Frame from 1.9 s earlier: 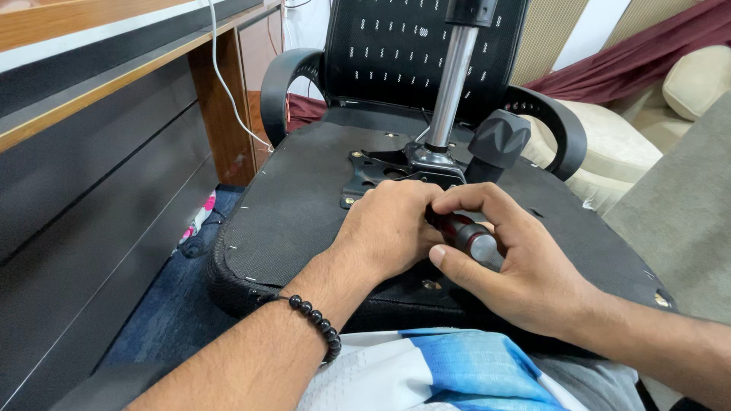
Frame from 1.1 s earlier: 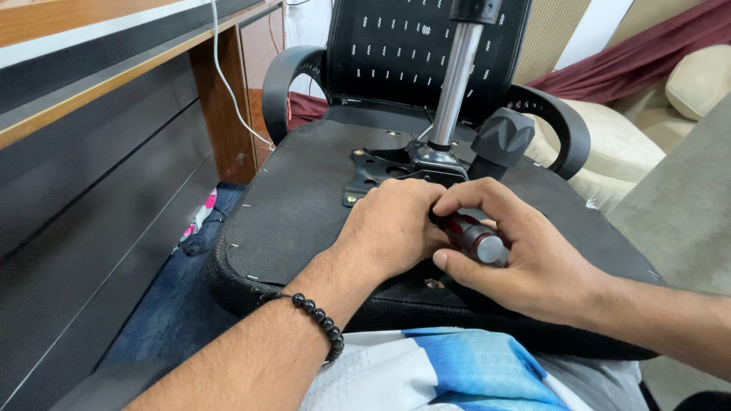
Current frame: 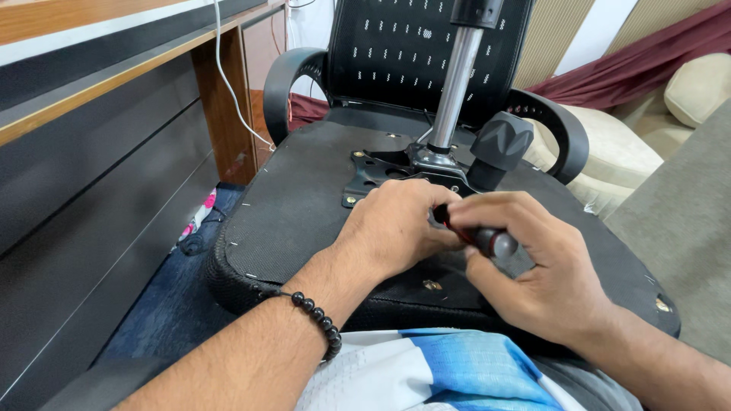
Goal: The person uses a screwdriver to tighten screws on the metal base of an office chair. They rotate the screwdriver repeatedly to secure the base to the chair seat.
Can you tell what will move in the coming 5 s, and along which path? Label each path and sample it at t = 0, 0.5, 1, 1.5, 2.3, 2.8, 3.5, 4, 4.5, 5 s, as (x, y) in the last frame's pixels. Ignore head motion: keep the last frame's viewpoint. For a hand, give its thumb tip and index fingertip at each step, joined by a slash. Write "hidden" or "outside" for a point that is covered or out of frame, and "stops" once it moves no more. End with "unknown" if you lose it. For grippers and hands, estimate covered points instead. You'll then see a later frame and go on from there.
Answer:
red and black screwdriver: (466, 228) (465, 215) (463, 220) (458, 220) (464, 225) (467, 224) (480, 223) (456, 217) (458, 223) (461, 225)
left hand: (463, 244)/(462, 214) (469, 236)/(468, 210) (465, 246)/(461, 213) (460, 239)/(460, 211) (455, 240)/(456, 205) (464, 238)/(457, 203) (462, 241)/(453, 202) (456, 239)/(452, 203) (457, 238)/(453, 210) (459, 241)/(457, 211)
right hand: (470, 254)/(465, 221) (467, 241)/(485, 198) (463, 249)/(482, 208) (457, 251)/(475, 205) (446, 250)/(485, 206) (449, 250)/(491, 194) (466, 225)/(506, 200) (462, 249)/(495, 191) (460, 256)/(469, 208) (464, 258)/(470, 210)

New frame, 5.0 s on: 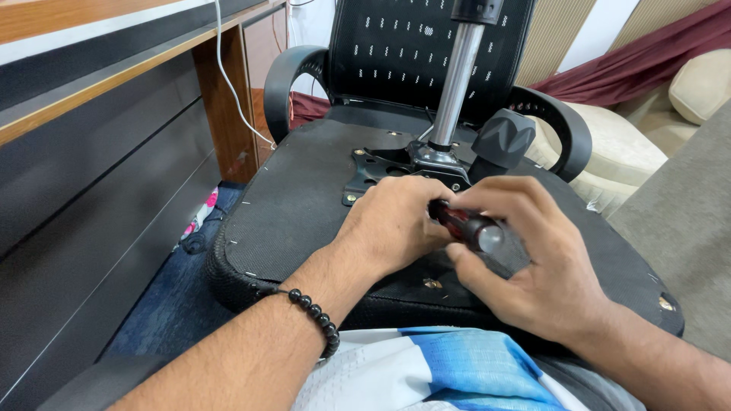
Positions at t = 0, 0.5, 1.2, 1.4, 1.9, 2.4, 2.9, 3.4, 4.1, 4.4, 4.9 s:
red and black screwdriver: (459, 223) (455, 228) (456, 223) (454, 220) (455, 217) (447, 209) (489, 197) (506, 172) (420, 147) (412, 131) (409, 123)
left hand: (458, 238)/(455, 208) (461, 240)/(451, 215) (461, 237)/(450, 215) (452, 236)/(448, 207) (455, 231)/(451, 198) (466, 225)/(453, 203) (477, 218)/(455, 179) (402, 221)/(354, 190) (360, 205)/(359, 196) (365, 194)/(360, 190) (371, 191)/(362, 197)
right hand: (462, 255)/(468, 207) (458, 261)/(455, 216) (448, 262)/(473, 197) (448, 249)/(479, 211) (455, 245)/(494, 221) (449, 254)/(476, 193) (494, 212)/(510, 177) (553, 166)/(541, 140) (430, 134)/(443, 127) (388, 137)/(419, 123) (386, 139)/(412, 139)

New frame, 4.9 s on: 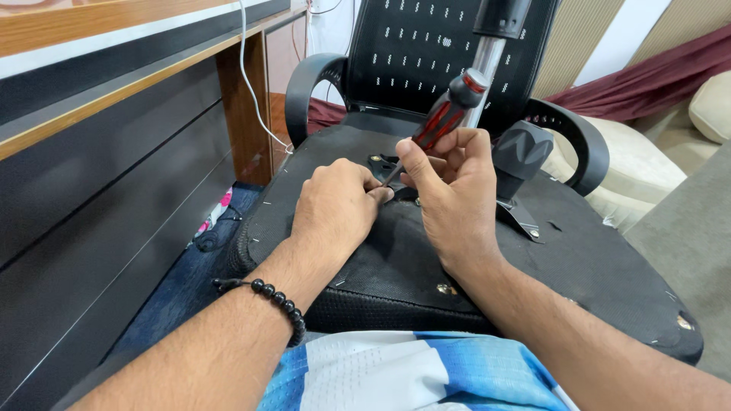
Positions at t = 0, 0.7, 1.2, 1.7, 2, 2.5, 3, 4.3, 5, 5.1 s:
right hand: (409, 146)/(433, 146) (399, 152)/(409, 147) (419, 150)/(439, 136) (426, 144)/(441, 123) (418, 147)/(431, 138) (445, 145)/(442, 125) (437, 147)/(445, 124) (415, 154)/(426, 141) (418, 150)/(438, 135) (426, 148)/(438, 135)

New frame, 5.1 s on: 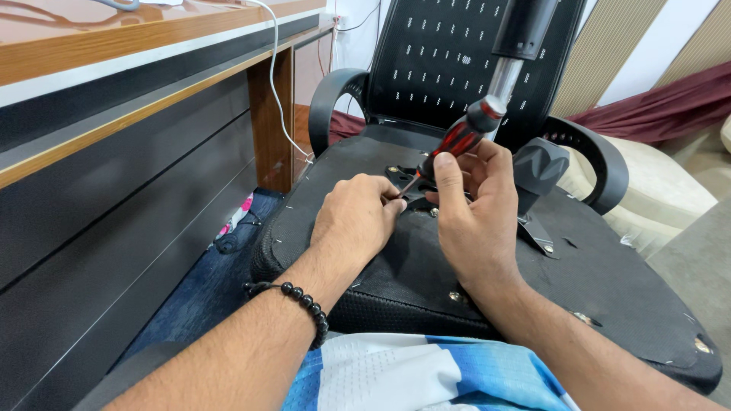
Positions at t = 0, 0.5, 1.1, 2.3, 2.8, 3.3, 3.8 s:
right hand: (443, 160)/(456, 148) (435, 159)/(433, 153) (428, 168)/(434, 150) (422, 171)/(430, 160) (415, 175)/(426, 166) (418, 173)/(426, 159) (422, 175)/(430, 154)

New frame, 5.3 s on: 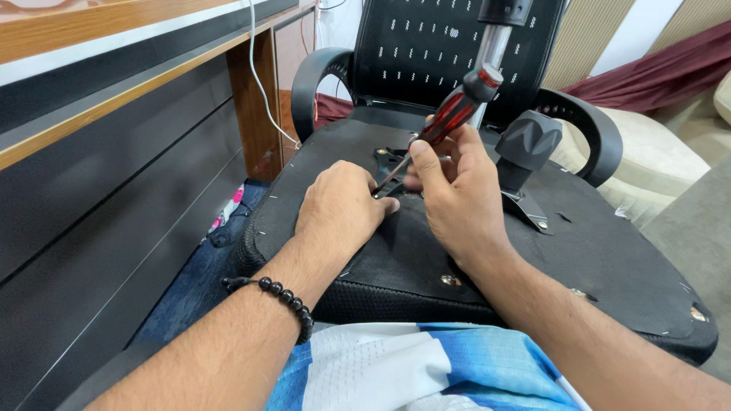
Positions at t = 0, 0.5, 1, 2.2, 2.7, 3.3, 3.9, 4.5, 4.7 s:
red and black screwdriver: (440, 127) (414, 113) (401, 110) (412, 113) (398, 111) (400, 110) (408, 109) (405, 106) (414, 112)
left hand: (393, 209)/(374, 210) (383, 179)/(382, 184) (380, 171)/(376, 187) (380, 174)/(375, 185) (377, 177)/(374, 189) (381, 172)/(375, 190) stops
right hand: (417, 146)/(424, 131) (400, 151)/(395, 133) (384, 157)/(374, 148) (387, 157)/(379, 152) (380, 161)/(370, 157) (380, 160)/(371, 157) (382, 160)/(375, 159) (383, 160)/(376, 157) (382, 160)/(381, 166)

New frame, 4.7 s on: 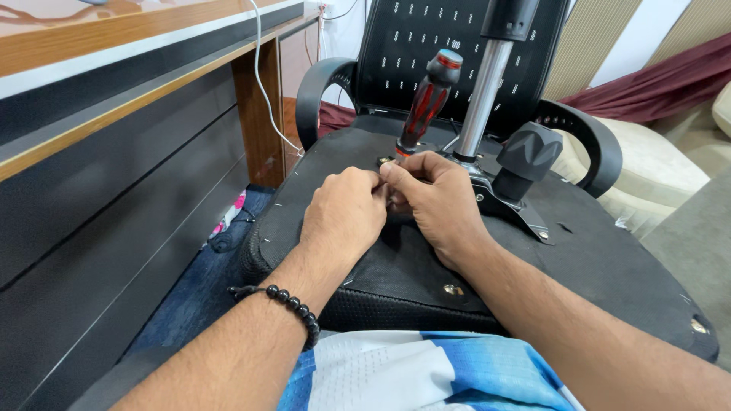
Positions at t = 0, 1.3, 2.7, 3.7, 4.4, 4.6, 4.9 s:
red and black screwdriver: (417, 122) (408, 121) (395, 120) (418, 120) (421, 124) (405, 122) (418, 125)
right hand: (386, 168)/(384, 174) (382, 166)/(385, 179) (384, 167)/(391, 159) (394, 165)/(390, 152) (386, 166)/(393, 171) (382, 168)/(378, 169) (385, 168)/(397, 174)

